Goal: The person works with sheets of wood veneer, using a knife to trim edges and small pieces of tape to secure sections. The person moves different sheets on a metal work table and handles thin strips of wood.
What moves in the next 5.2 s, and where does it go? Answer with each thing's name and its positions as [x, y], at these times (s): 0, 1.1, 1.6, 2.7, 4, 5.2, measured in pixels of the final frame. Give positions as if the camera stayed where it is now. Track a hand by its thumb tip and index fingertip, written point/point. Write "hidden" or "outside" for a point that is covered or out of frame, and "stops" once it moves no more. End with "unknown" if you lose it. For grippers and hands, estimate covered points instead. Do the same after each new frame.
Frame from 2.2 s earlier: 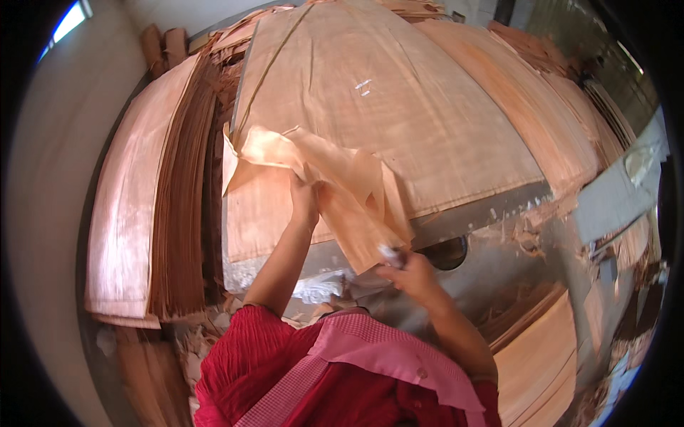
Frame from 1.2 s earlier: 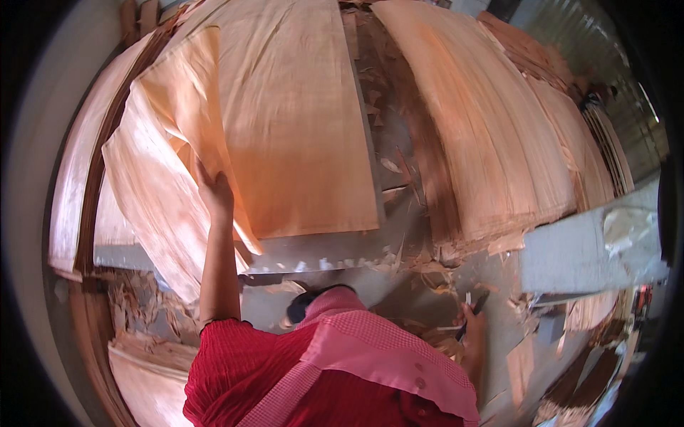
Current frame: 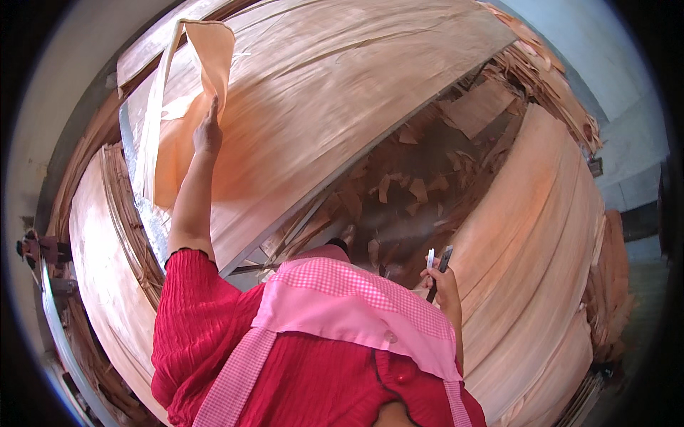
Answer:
black utility knife: [439, 273] [403, 64] [367, 56] [356, 76] [504, 72] [537, 68]
folded bundle of veneer strips: [187, 107] [207, 110] [207, 110] [207, 110] outside outside
short white tape strip: [430, 262] [397, 70] [372, 68] [354, 83] [499, 72] [535, 68]
left hand: [212, 127]/[216, 98] [362, 62]/[343, 55] [357, 65]/[349, 57] [354, 92]/[346, 79] outside [482, 23]/[475, 17]
right hand: [431, 267]/[428, 258] [396, 66]/[391, 67] [360, 60]/[360, 60] [351, 81]/[357, 82] [499, 68]/[496, 72] [535, 67]/[535, 69]

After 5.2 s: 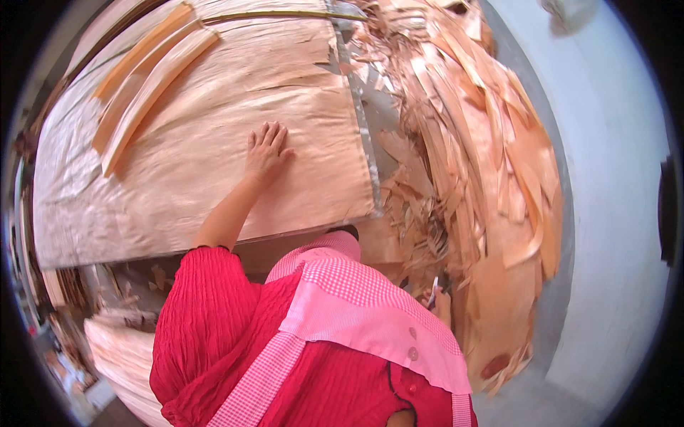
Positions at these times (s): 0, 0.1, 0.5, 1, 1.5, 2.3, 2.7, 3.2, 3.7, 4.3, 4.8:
black utility knife: [438, 290] [453, 259] [477, 194] [464, 111] [398, 47] [259, 60] [286, 37] [265, 86] [263, 88] [274, 93] [295, 23]
long bamboo stick: [256, 15] [256, 15] [256, 15] [256, 15] [256, 15] [256, 15] [256, 15] [256, 15] [256, 15] [256, 15] [245, 29]
short white tape strip: [434, 287] [446, 255] [469, 199] [461, 117] [390, 48] hidden hidden [271, 86] hidden hidden hidden
left hand: [291, 149]/[282, 127] [290, 151]/[282, 130] [354, 72]/[335, 68] [376, 89]/[361, 81] [336, 86]/[317, 82] [288, 58]/[268, 63] [282, 61]/[262, 72] [287, 99]/[278, 102] [280, 97]/[262, 102] [306, 97]/[295, 105] [300, 140]/[290, 143]
right hand: [436, 287]/[433, 288] [447, 255]/[445, 256] [470, 199]/[468, 203] [460, 118]/[460, 124] [390, 53]/[389, 55] [268, 61]/[270, 57] [284, 45]/[286, 48] [266, 97]/[270, 98] [263, 99]/[269, 100] [285, 99]/[287, 96] [296, 36]/[295, 37]

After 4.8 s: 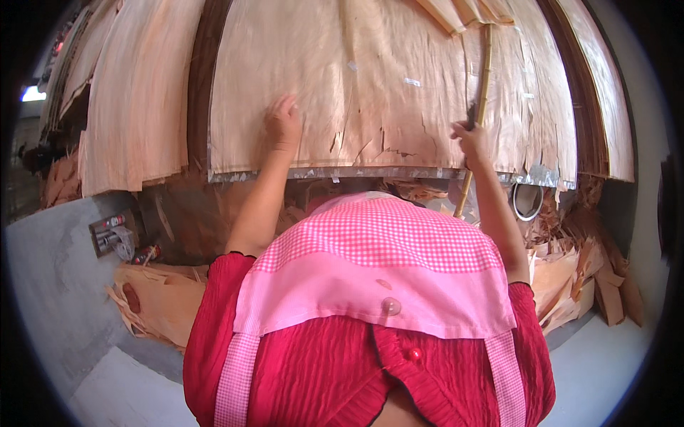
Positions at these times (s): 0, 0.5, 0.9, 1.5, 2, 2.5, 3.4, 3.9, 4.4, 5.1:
black utility knife: [470, 126] [361, 84] [374, 85] [500, 183] [507, 218] [512, 246] [511, 229] [513, 207] [524, 216] [516, 57]
long bamboo stick: [484, 80] [489, 80] [489, 80] [509, 101] [545, 104] stops
long white tape strip: hidden hidden hidden hidden hidden [483, 218] [489, 190] [460, 183] [475, 198] [511, 146]
left hand: [299, 106]/[298, 97] [336, 123]/[342, 112] [337, 124]/[345, 110] [338, 128]/[337, 112] [463, 207]/[462, 203] [502, 227]/[509, 223] [512, 225]/[514, 219] [510, 199]/[507, 194] [422, 236]/[422, 228] [464, 52]/[459, 29]
right hand: [450, 123]/[450, 124] [352, 99]/[362, 105] [364, 95]/[371, 97] [488, 180]/[500, 173] [504, 209]/[502, 204] [508, 248]/[511, 242] [506, 233]/[504, 232] [518, 198]/[520, 193] [516, 208]/[516, 196] [519, 56]/[518, 46]

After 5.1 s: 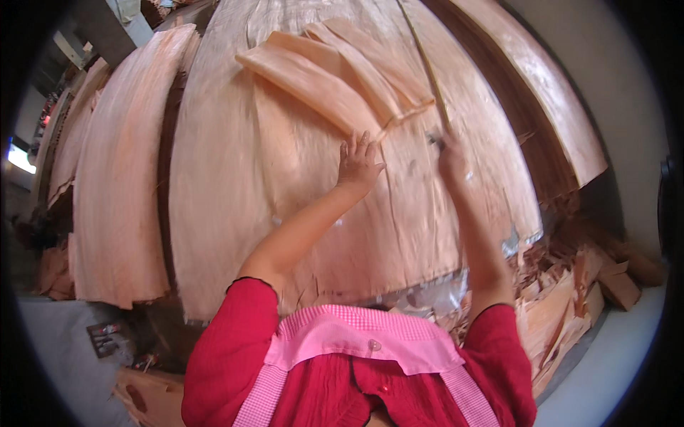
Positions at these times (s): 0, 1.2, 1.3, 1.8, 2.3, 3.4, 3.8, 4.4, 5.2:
black utility knife: [439, 144] [369, 233] [375, 260] [414, 251] [432, 256] [327, 263] [304, 251] [322, 280] [353, 259]
wide veneer patch sheet: hidden [391, 145] [357, 170] [351, 208] [352, 224] [346, 218] [343, 234] [386, 207] [386, 207]
long white tape strip: [460, 230] [456, 251] stops
left hand: [382, 166]/[372, 142] [347, 163]/[336, 146] [329, 182]/[315, 155] [320, 195]/[327, 172] [304, 259]/[307, 242] [308, 221]/[319, 216] [311, 223]/[323, 212] [313, 246]/[324, 209] [312, 248]/[328, 222]
right hand: [442, 142]/[439, 130] [354, 228]/[347, 216] [361, 256]/[356, 243] [401, 235]/[401, 244] [418, 254]/[423, 256] [320, 257]/[327, 253] [303, 251]/[311, 249] [327, 288]/[328, 271] [361, 272]/[359, 252]

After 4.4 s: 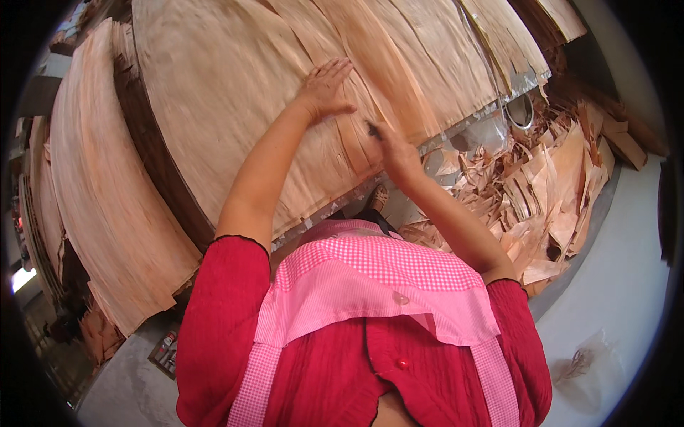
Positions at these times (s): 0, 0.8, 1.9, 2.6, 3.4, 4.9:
black utility knife: [379, 136] [398, 107] [491, 5] outside [336, 78] [420, 99]
long white tape strip: [494, 85] [494, 85] [484, 91] [462, 69] [335, 94] [428, 131]
left hand: [352, 106]/[349, 64] [352, 108]/[359, 76] [362, 118]/[357, 113] [360, 126]/[355, 116] [360, 107]/[351, 98] [403, 122]/[396, 104]
right hand: [389, 142]/[382, 122] [411, 118]/[401, 99] outside/[481, 5] outside [343, 92]/[350, 81] [412, 107]/[416, 109]

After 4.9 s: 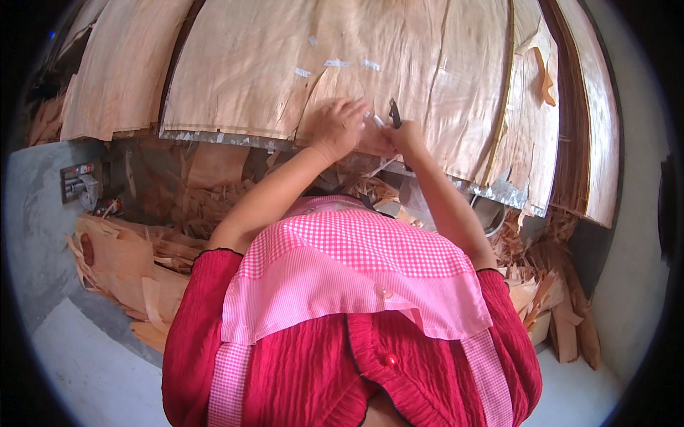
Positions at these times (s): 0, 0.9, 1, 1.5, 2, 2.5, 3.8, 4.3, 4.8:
black utility knife: [399, 128] [308, 100] [308, 100] [325, 118] [323, 122] [302, 114] [378, 140] [443, 188] [522, 242]
long bamboo stick: [508, 80] [508, 80] [508, 80] [508, 80] [508, 80] [508, 80] [508, 80] [508, 80] [521, 93]
long white tape strip: [385, 160] [340, 161] [339, 161] [339, 168] [333, 171] [325, 169] [365, 187] [428, 183] [521, 227]
left hand: [362, 128]/[370, 111] [281, 124]/[278, 106] [282, 125]/[280, 107] [283, 134]/[283, 113] [313, 152]/[302, 127] [271, 137]/[265, 121] [357, 174]/[360, 140] [353, 159]/[357, 132] [467, 152]/[465, 123]
right hand: [385, 128]/[388, 134] [298, 110]/[307, 117] [298, 110]/[307, 117] [316, 129]/[321, 133] [308, 130]/[314, 135] [286, 120]/[291, 126] [364, 151]/[371, 156] [431, 186]/[429, 187] [521, 230]/[517, 230]

